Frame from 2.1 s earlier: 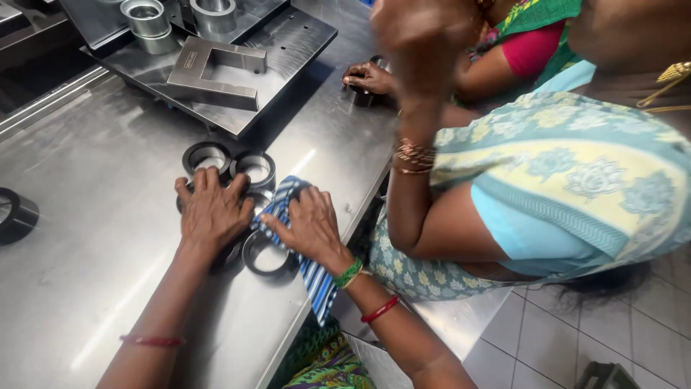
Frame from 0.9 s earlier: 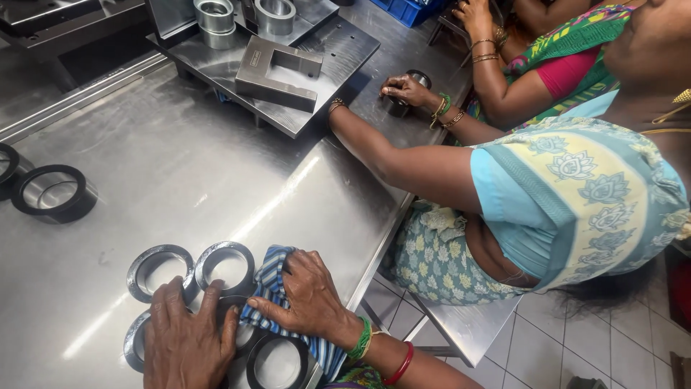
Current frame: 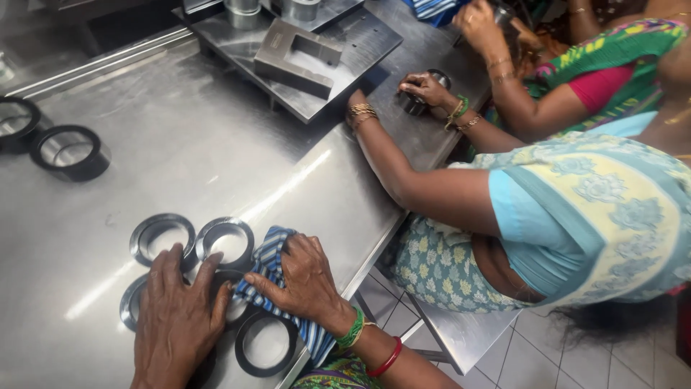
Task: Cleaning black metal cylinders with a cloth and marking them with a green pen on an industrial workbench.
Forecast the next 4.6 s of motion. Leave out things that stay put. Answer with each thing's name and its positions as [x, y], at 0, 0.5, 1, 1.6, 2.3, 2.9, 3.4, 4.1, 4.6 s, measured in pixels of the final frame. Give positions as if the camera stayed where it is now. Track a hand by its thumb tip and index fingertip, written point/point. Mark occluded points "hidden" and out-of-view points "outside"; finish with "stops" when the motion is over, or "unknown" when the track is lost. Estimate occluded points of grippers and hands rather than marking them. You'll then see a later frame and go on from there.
blue striped cloth: [270, 261] [286, 252] [171, 269] [211, 299] [277, 271] [318, 248] [204, 313] [199, 320] [184, 330]
black metal cylinder: [141, 303] [141, 303] [141, 303] [141, 303] [149, 284] [107, 289] [102, 361] outside outside
left hand: [229, 287]/[215, 253] [225, 319]/[204, 288] [120, 312]/[119, 303] [126, 309]/[127, 301] [194, 297]/[180, 299] [166, 290]/[141, 281] [68, 334]/[101, 330] [86, 367]/[148, 333] [113, 325]/[174, 306]
right hand: [247, 283]/[277, 276] [269, 263]/[289, 257] [184, 314]/[188, 280] [227, 342]/[219, 306] [299, 260]/[304, 283] [346, 227]/[334, 238] [209, 340]/[213, 318] [192, 322]/[205, 341] [201, 309]/[166, 331]

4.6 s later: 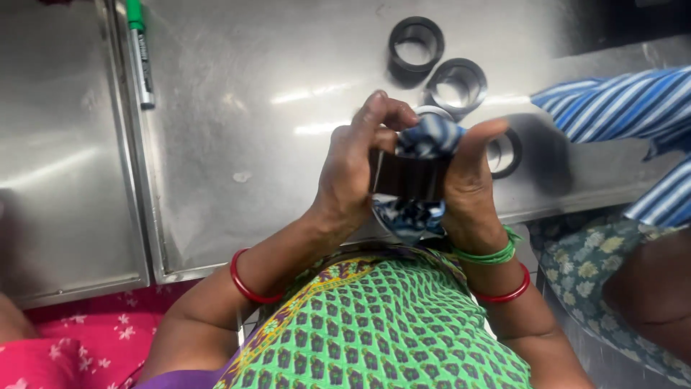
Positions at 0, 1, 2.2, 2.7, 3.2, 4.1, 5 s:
blue striped cloth: [428, 146] [553, 178] [406, 159] [416, 210] [436, 185] [496, 182] [420, 157]
black metal cylinder: [408, 176] [231, 33] stops
black metal cylinder: [376, 160] [376, 160] [396, 188] [400, 160] [335, 160] [188, 78] [188, 78]
black metal cylinder: [442, 121] [442, 121] [442, 121] [442, 121] [442, 121] [388, 127] [398, 190]
left hand: [372, 100]/[413, 122] [345, 118]/[328, 76] [358, 133]/[389, 131] [363, 112]/[397, 122] [338, 137]/[345, 133] [400, 166]/[396, 146] [362, 134]/[385, 136]
right hand: [472, 136]/[401, 137] [594, 145]/[570, 172] [432, 125]/[413, 169] [457, 118]/[406, 130] [444, 147]/[438, 166] [514, 178]/[502, 184] [410, 142]/[408, 175]

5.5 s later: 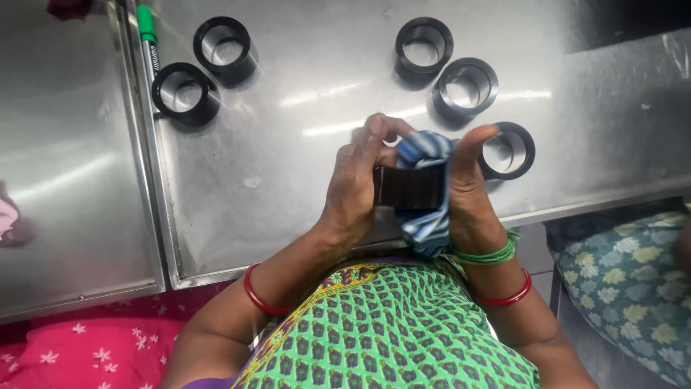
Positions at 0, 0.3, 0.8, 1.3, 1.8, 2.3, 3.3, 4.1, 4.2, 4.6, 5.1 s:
blue striped cloth: [426, 173] [440, 177] [506, 191] [554, 199] [535, 200] [392, 158] [439, 193] [543, 170] [538, 170] [433, 169] [450, 184]
black metal cylinder: [409, 187] [408, 158] [337, 172] [247, 107] stops
black metal cylinder: [439, 200] [439, 200] [439, 200] [439, 200] [445, 197] [435, 190] [413, 172] [290, 168] [272, 171] [233, 160] [233, 160]
black metal cylinder: [505, 151] [505, 151] [505, 151] [505, 151] [505, 151] [505, 151] [505, 151] [501, 153] [504, 159] [411, 176] [403, 173]
left hand: [373, 121]/[413, 135] [370, 121]/[411, 130] [366, 161]/[373, 139] [306, 119]/[304, 104] [430, 225]/[426, 219] [384, 176]/[393, 185] [379, 116]/[412, 135] [313, 180]/[288, 146] [296, 180]/[269, 149] [410, 223]/[409, 194] [413, 215]/[410, 202]
right hand: [477, 132]/[394, 158] [451, 145]/[420, 159] [521, 156]/[515, 185] [585, 161]/[575, 185] [567, 163]/[547, 181] [356, 193]/[372, 167] [488, 124]/[418, 145] [522, 134]/[533, 155] [515, 149]/[529, 149] [411, 157]/[420, 149] [424, 190]/[429, 181]

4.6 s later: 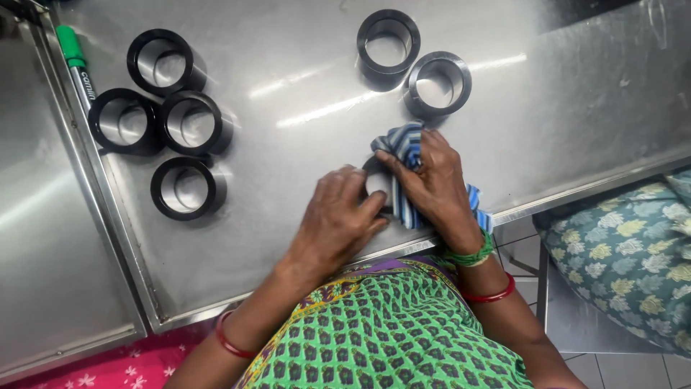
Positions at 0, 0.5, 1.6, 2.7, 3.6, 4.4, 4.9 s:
blue striped cloth: [405, 168] [424, 183] [405, 218] [401, 187] [416, 173] [400, 206] [399, 201]
black metal cylinder: [380, 184] [371, 181] [375, 214] [347, 199] [317, 243] [276, 155] [215, 162]
left hand: [385, 226]/[381, 196] [387, 217]/[384, 204] [327, 151]/[361, 167] [330, 132]/[366, 139] [356, 226]/[374, 189] [334, 155]/[319, 135] [297, 112]/[305, 96]
right hand: [380, 156]/[389, 146] [397, 191]/[401, 182] [422, 125]/[393, 162] [401, 190]/[391, 171] [379, 176]/[407, 145] [378, 164]/[387, 157] [375, 164]/[383, 159]

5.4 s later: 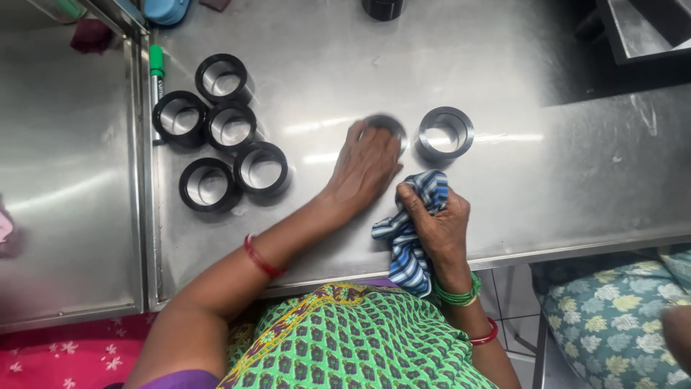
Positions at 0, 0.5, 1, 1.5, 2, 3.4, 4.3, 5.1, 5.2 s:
blue striped cloth: [412, 229] [370, 176] [413, 194] [383, 188] [406, 203] [404, 220] [444, 226] [433, 235] [433, 235]
black metal cylinder: [382, 137] [353, 194] [358, 181] [366, 191] [372, 214] [360, 200] [311, 144] [256, 94] [258, 93]
left hand: [399, 166]/[397, 141] [361, 169]/[383, 174] [331, 143]/[339, 173] [349, 157]/[371, 164] [363, 168]/[376, 172] [345, 138]/[381, 157] [347, 126]/[337, 123] [297, 116]/[257, 93] [302, 118]/[261, 89]
right hand: [400, 188]/[405, 194] [337, 216]/[359, 178] [395, 202]/[401, 192] [358, 220]/[375, 185] [390, 194]/[389, 194] [402, 218]/[397, 179] [454, 178]/[459, 177] [435, 189]/[440, 195] [435, 191]/[441, 201]

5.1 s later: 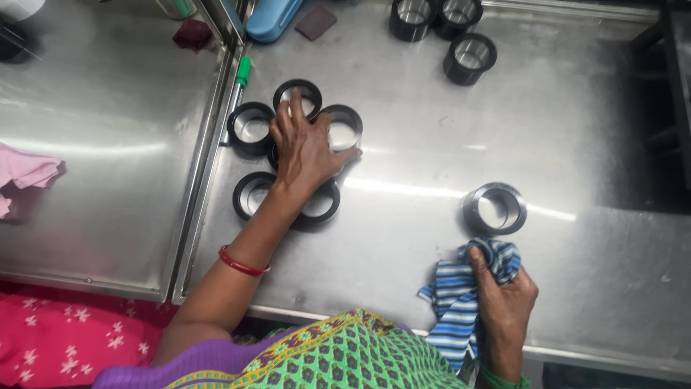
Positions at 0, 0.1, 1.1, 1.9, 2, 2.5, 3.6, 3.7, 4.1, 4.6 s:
blue striped cloth: [462, 297] [462, 297] [510, 276] [478, 263] [456, 262] [459, 260] [464, 297] [465, 295] [453, 296] [535, 305]
black metal cylinder: [339, 130] [340, 129] [362, 135] stops
black metal cylinder: [496, 210] [496, 210] [444, 202] [448, 228] [443, 222] [450, 238] [472, 268] [472, 256] [461, 236] [428, 248]
left hand: [358, 154]/[329, 126] [362, 156]/[331, 123] [458, 236]/[449, 226] [422, 187]/[427, 200] [416, 184]/[423, 199] [436, 201]/[450, 219] [462, 217]/[473, 229] [446, 195]/[473, 228] [441, 205]/[452, 208] [404, 182]/[470, 218]
right hand: [473, 252]/[476, 259] [472, 254]/[475, 265] [571, 281]/[549, 261] [495, 221]/[489, 224] [463, 242]/[469, 236] [471, 230]/[472, 235] [515, 234]/[467, 262] [525, 227]/[477, 256] [487, 230]/[464, 245] [612, 279]/[573, 292]

